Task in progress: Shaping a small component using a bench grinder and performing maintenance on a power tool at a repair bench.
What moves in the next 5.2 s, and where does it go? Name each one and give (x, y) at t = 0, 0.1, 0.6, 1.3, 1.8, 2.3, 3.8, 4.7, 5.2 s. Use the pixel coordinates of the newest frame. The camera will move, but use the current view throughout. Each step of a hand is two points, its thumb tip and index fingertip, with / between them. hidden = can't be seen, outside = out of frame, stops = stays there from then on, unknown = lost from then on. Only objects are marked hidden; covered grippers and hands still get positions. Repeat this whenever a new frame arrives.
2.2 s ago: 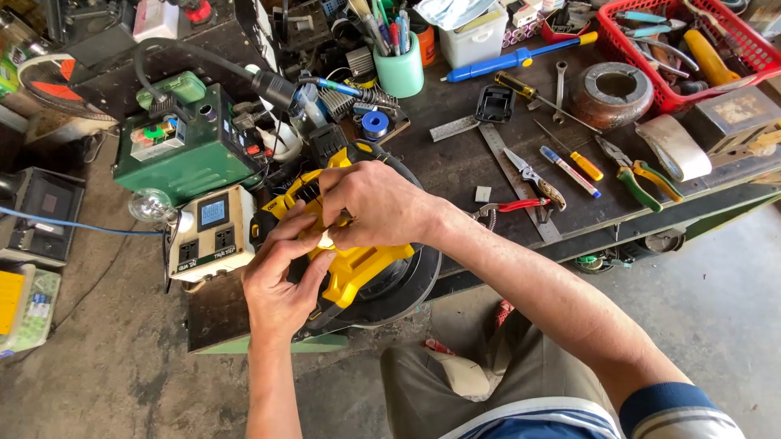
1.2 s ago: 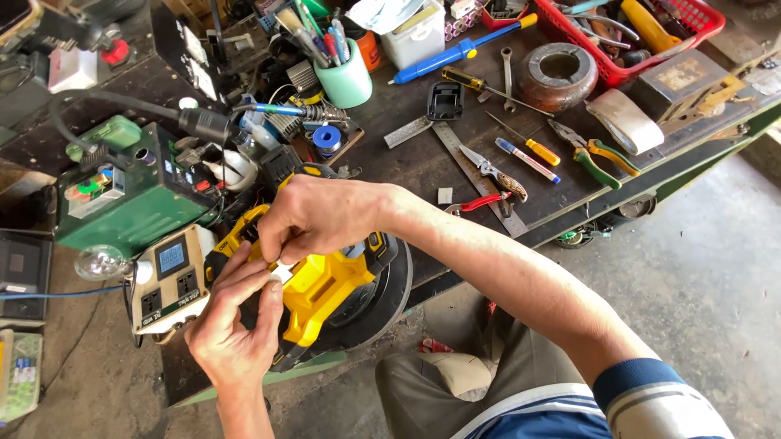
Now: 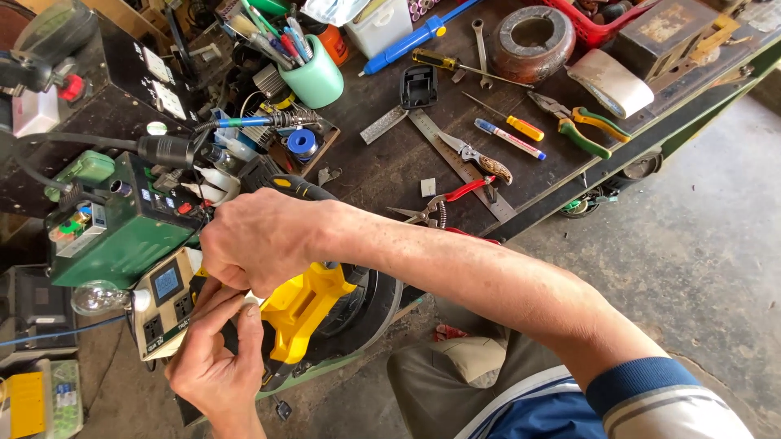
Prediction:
right hand: (264, 270)/(253, 282) (262, 264)/(259, 281) (270, 272)/(265, 272) (268, 273)/(261, 276) (269, 279)/(263, 279) (273, 280)/(264, 278) (259, 271)/(262, 292) (278, 286)/(265, 289) (276, 286)/(265, 289)

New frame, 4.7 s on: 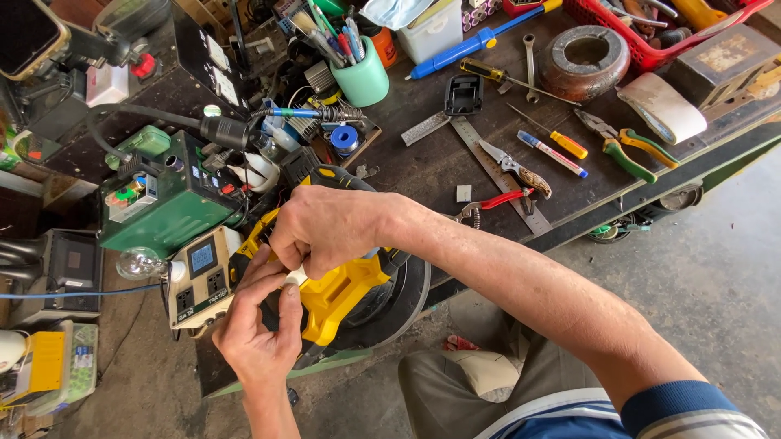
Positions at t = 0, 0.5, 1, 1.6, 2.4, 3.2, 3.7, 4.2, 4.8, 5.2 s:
small flat square piece: (297, 277) (296, 276) (295, 277) (295, 279) hidden (692, 181) outside outside outside outside
left hand: (291, 287)/(283, 275) (291, 287)/(283, 275) (294, 290)/(282, 274) (292, 289)/(283, 276) (308, 282)/(300, 286) (697, 188)/(685, 182) outside outside outside outside
right hand: (316, 269)/(306, 270) (315, 269)/(306, 270) (314, 271)/(304, 268) (309, 266)/(288, 277) (471, 191)/(460, 191) (742, 203)/(734, 203) outside outside outside outside

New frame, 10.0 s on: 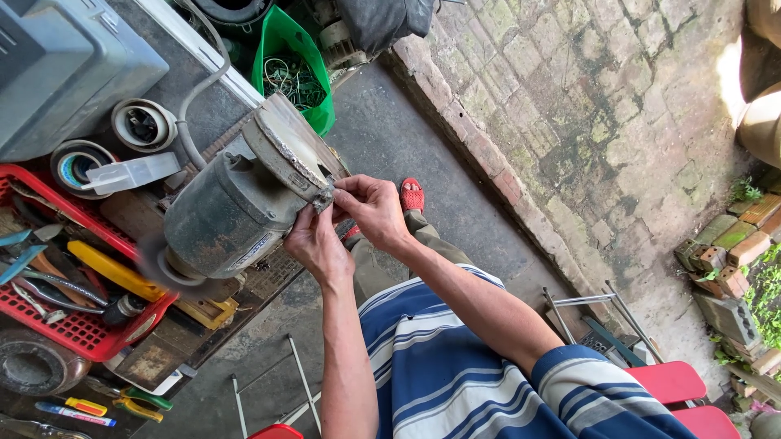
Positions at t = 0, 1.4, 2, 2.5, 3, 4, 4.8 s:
small flat square piece: (326, 196) (328, 197) (337, 196) (335, 191) (326, 204) (343, 240) (350, 249)
left hand: (333, 190)/(331, 189) (334, 193)/(329, 190) (338, 204)/(343, 199) (337, 202)/(341, 205) (327, 205)/(333, 209) (348, 241)/(353, 241) (353, 252)/(352, 248)
right hand: (333, 192)/(333, 188) (335, 193)/(334, 189) (341, 208)/(342, 200) (336, 200)/(339, 191) (332, 204)/(335, 194) (343, 242)/(345, 235) (352, 241)/(355, 244)

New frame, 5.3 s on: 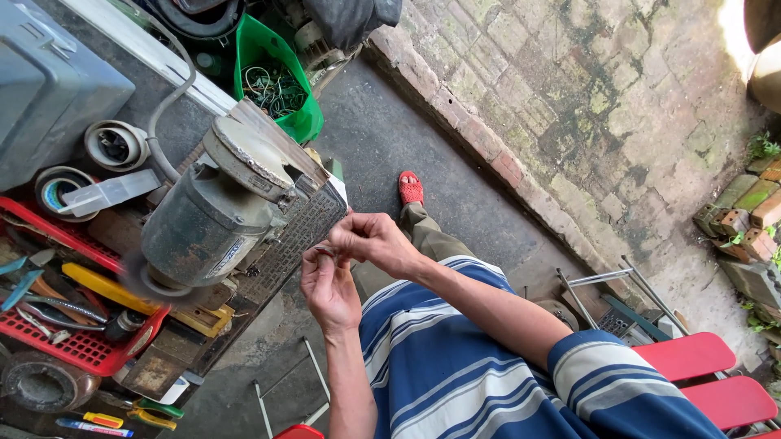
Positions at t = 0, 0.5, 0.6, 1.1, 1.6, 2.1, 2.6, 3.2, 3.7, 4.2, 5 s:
small flat square piece: (327, 249) (319, 255) (318, 255) (341, 243) (338, 245) (314, 210) (297, 190) stops
left hand: (323, 254)/(331, 254) (321, 254)/(328, 254) (320, 256)/(328, 255) (290, 265)/(281, 264) (337, 256)/(333, 244) (315, 218)/(321, 211) (302, 195)/(304, 194) (302, 193)/(303, 189) (298, 193)/(300, 190) (297, 199)/(298, 193) (302, 192)/(303, 188)
right hand: (330, 236)/(333, 241) (322, 262)/(321, 254) (324, 262)/(322, 252) (338, 253)/(323, 215) (344, 253)/(327, 192) (318, 215)/(319, 210) (306, 189)/(306, 186) (307, 187)/(305, 185) (305, 191)/(303, 187) (302, 194)/(302, 190) (307, 187)/(305, 184)

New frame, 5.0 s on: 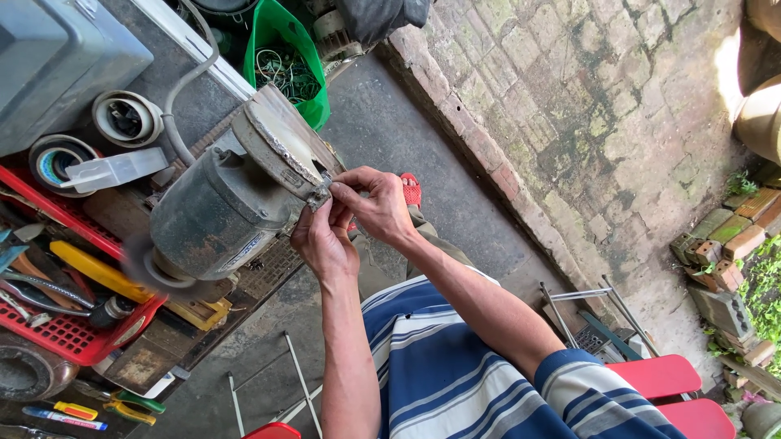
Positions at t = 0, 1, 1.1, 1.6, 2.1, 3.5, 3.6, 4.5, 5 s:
small flat square piece: (322, 191) (320, 194) (320, 193) (339, 192) (332, 189) (306, 205) (310, 211) hidden hidden
left hand: (328, 192)/(328, 187) (323, 195)/(324, 191) (325, 192)/(325, 188) (339, 198)/(345, 193) (333, 200)/(340, 206) (310, 209)/(315, 210) (314, 219)/(319, 218) (305, 246)/(307, 243) (286, 265)/(290, 264)
right hand: (332, 187)/(330, 184) (329, 191)/(327, 188) (330, 189)/(328, 186) (342, 207)/(342, 203) (336, 196)/(336, 191) (318, 209)/(317, 208) (315, 216)/(314, 211) (356, 233)/(352, 238) (365, 291)/(358, 293)

